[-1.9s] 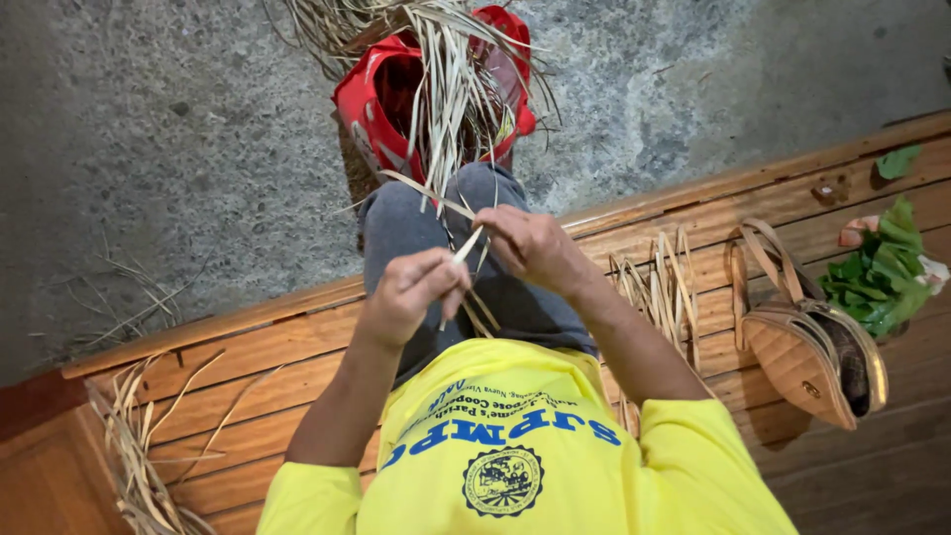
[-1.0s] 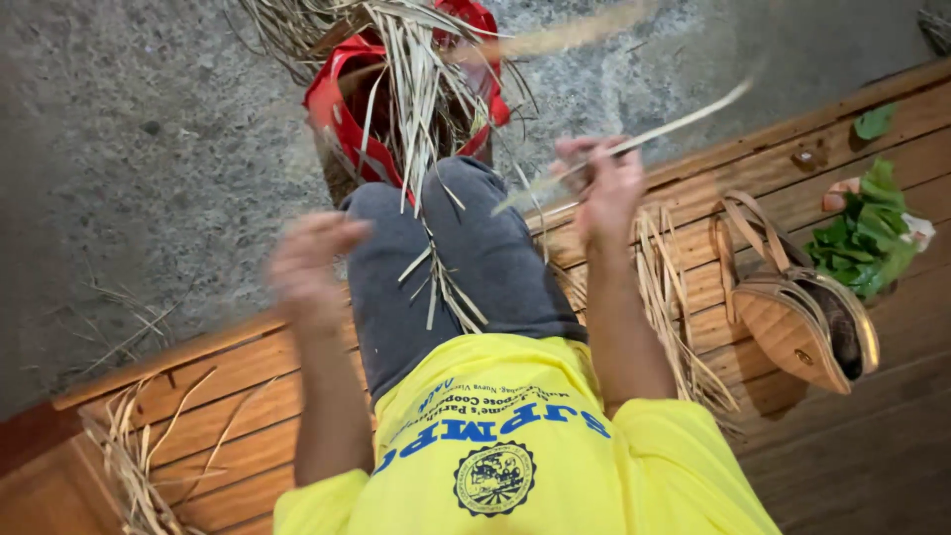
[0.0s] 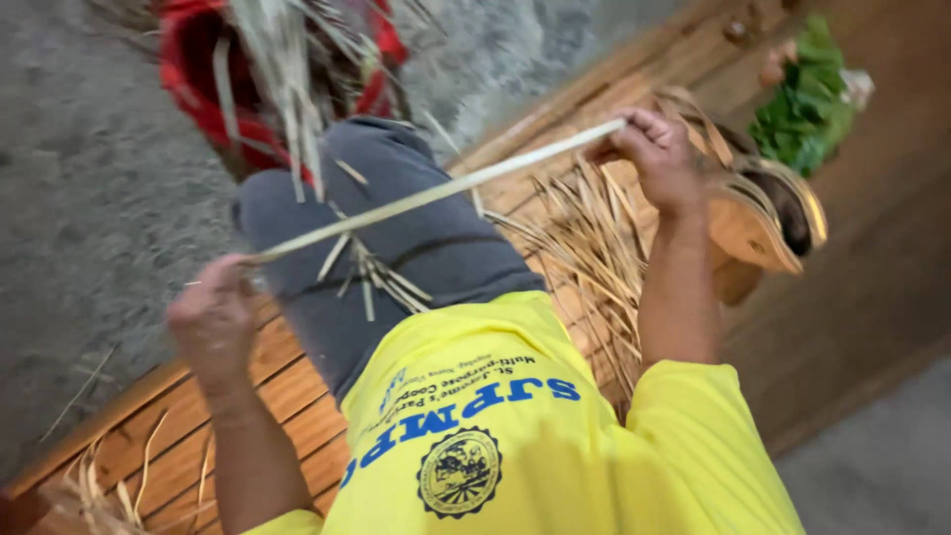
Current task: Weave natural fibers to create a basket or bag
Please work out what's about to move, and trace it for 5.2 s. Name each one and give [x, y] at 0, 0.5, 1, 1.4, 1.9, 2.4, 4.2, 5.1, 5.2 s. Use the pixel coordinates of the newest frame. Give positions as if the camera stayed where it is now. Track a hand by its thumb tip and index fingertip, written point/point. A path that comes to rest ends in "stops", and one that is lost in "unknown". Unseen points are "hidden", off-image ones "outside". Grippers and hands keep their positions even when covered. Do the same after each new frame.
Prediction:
pale dried fiber strip: [438, 192] [511, 219] [368, 224] [353, 229] [386, 211] hidden hidden hidden hidden
long pale dried fiber strip: hidden hidden hidden hidden hidden hidden [402, 154] outside outside
left hand: [237, 272]/[250, 259] [280, 241]/[291, 231] [388, 262]/[353, 223] [368, 240]/[360, 233] [222, 251]/[228, 248] [383, 292]/[357, 299] outside [345, 217]/[353, 206] [353, 213]/[359, 202]
right hand: [616, 135]/[604, 121] [736, 226]/[712, 223] [402, 237]/[378, 231] [375, 242]/[353, 228] [537, 195]/[524, 187] [688, 316]/[687, 302] [582, 42]/[579, 58] [410, 148]/[412, 149] [373, 195]/[375, 194]

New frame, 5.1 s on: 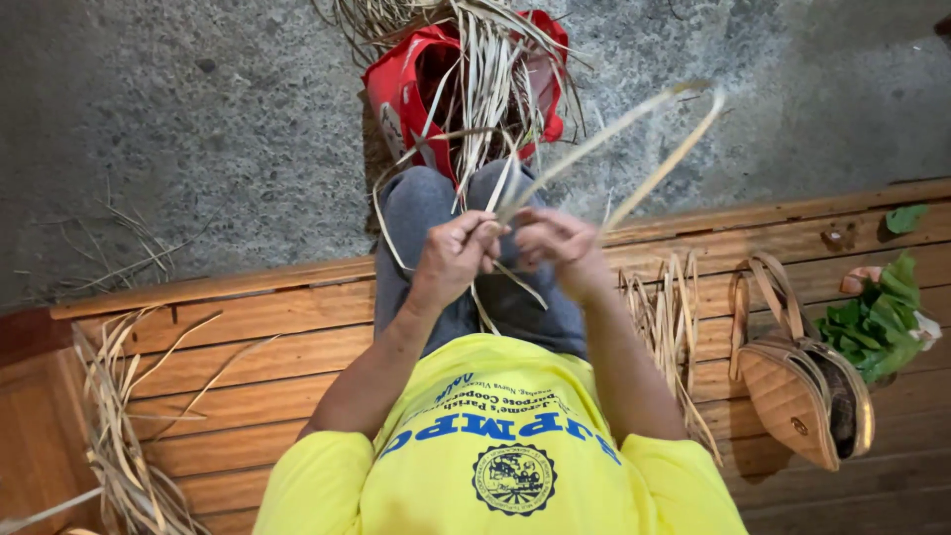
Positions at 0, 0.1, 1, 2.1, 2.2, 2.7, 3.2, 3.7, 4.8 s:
long pale dried fiber strip: [669, 101] [696, 93] [730, 132] [708, 170] [705, 170] [705, 184] [564, 209] [473, 230] [604, 263]
left hand: [494, 224]/[503, 219] [503, 223]/[510, 218] [438, 242]/[448, 250] [462, 297]/[468, 307] [464, 303]/[468, 314] [461, 315]/[467, 326] [224, 264]/[251, 242] [70, 255]/[69, 275] [587, 267]/[595, 255]
right hand: [575, 198]/[575, 200] [526, 218]/[527, 218] [794, 124]/[781, 120] [774, 129]/[768, 137] [776, 128]/[770, 135] [781, 142]/[777, 145] [834, 180]/[828, 176] [697, 205]/[690, 209] [607, 257]/[601, 236]

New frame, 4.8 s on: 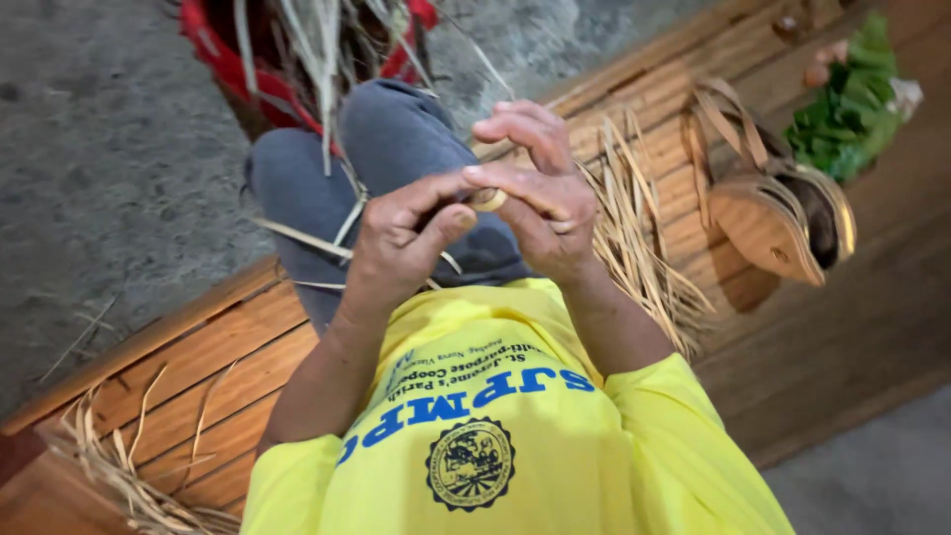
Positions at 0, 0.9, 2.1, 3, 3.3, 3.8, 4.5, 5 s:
long pale dried fiber strip: [484, 199] [420, 160] [462, 225] [197, 149] [347, 148] [417, 195] [308, 182] [306, 177]
small black-handled knife: hidden [571, 262] [514, 284] [580, 269] [601, 291] [600, 304] [556, 195] [554, 184]
left hand: [472, 209]/[476, 190] [410, 182]/[411, 176] [464, 231]/[461, 229] [210, 169]/[205, 173] [351, 174]/[329, 161] [413, 202]/[401, 193] [309, 191]/[296, 186] [306, 190]/[291, 185]
right hand: [479, 197]/[465, 172] [576, 313]/[570, 311] [502, 249]/[477, 276] [599, 288]/[594, 273] [571, 310]/[583, 291] [577, 283]/[579, 288] [544, 212]/[554, 163] [576, 219]/[575, 190]

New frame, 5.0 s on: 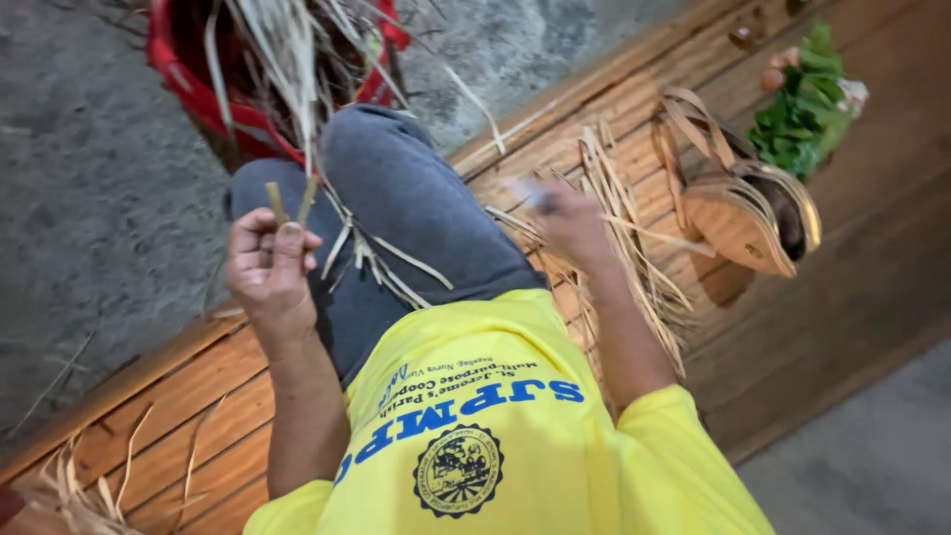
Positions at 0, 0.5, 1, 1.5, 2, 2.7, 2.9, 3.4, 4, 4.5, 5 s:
long pale dried fiber strip: [291, 208] [311, 177] [386, 214] [421, 224] [405, 204] [400, 225] [393, 233] [390, 240] [391, 220] [403, 194] [222, 153]
small black-handled knife: [535, 196] [550, 205] [570, 216] [450, 165] [482, 142] [402, 240] [399, 243] [428, 220] [488, 199] [571, 130] [426, 238]
left hand: [292, 221]/[277, 217] [326, 199]/[310, 193] [392, 222]/[381, 210] [413, 239]/[417, 226] [356, 257]/[360, 251] [382, 248]/[386, 248] [381, 252]/[383, 252] [364, 262]/[366, 265] [323, 266]/[327, 265] [301, 259]/[304, 257] [239, 219]/[227, 211]

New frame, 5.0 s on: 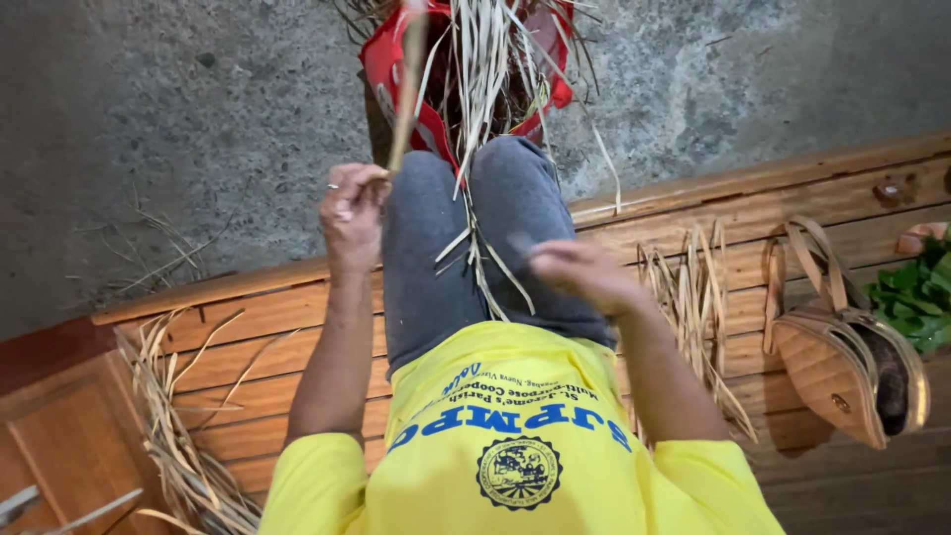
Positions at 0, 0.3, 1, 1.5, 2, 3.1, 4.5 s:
long pale dried fiber strip: [403, 126] [527, 171] [437, 262] [469, 254] [446, 220] [400, 211] [306, 205]
small black-handled knife: [532, 253] [465, 262] [477, 257] [488, 245] [476, 234] [511, 230] hidden
left hand: [389, 181]/[385, 171] [430, 199]/[437, 195] [440, 238]/[447, 225] [488, 264]/[469, 235] [431, 227]/[441, 225] [308, 196]/[326, 207] [286, 206]/[298, 207]
right hand: [535, 259]/[527, 245] [462, 261]/[452, 260] [459, 215]/[450, 222] [481, 192]/[473, 189] [473, 206]/[463, 202] [504, 211]/[508, 216] [612, 372]/[621, 364]

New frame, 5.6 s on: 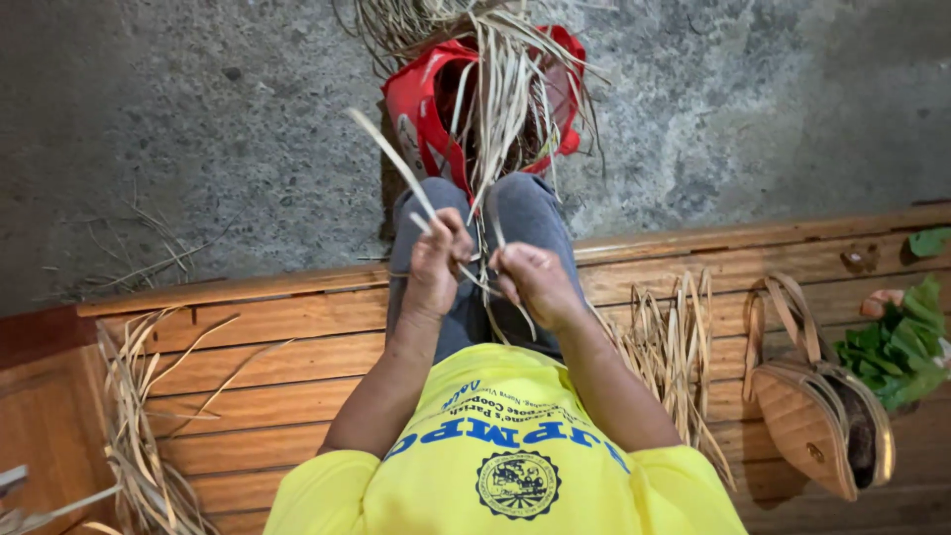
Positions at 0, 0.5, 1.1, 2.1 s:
long pale dried fiber strip: [438, 226] [448, 223] [478, 238] [436, 239]
left hand: [443, 219]/[459, 220] [432, 195]/[452, 208] [421, 186]/[441, 196] [343, 190]/[362, 199]
right hand: [505, 253]/[494, 262] [566, 302]/[560, 302] [615, 324]/[609, 322] [636, 318]/[634, 306]

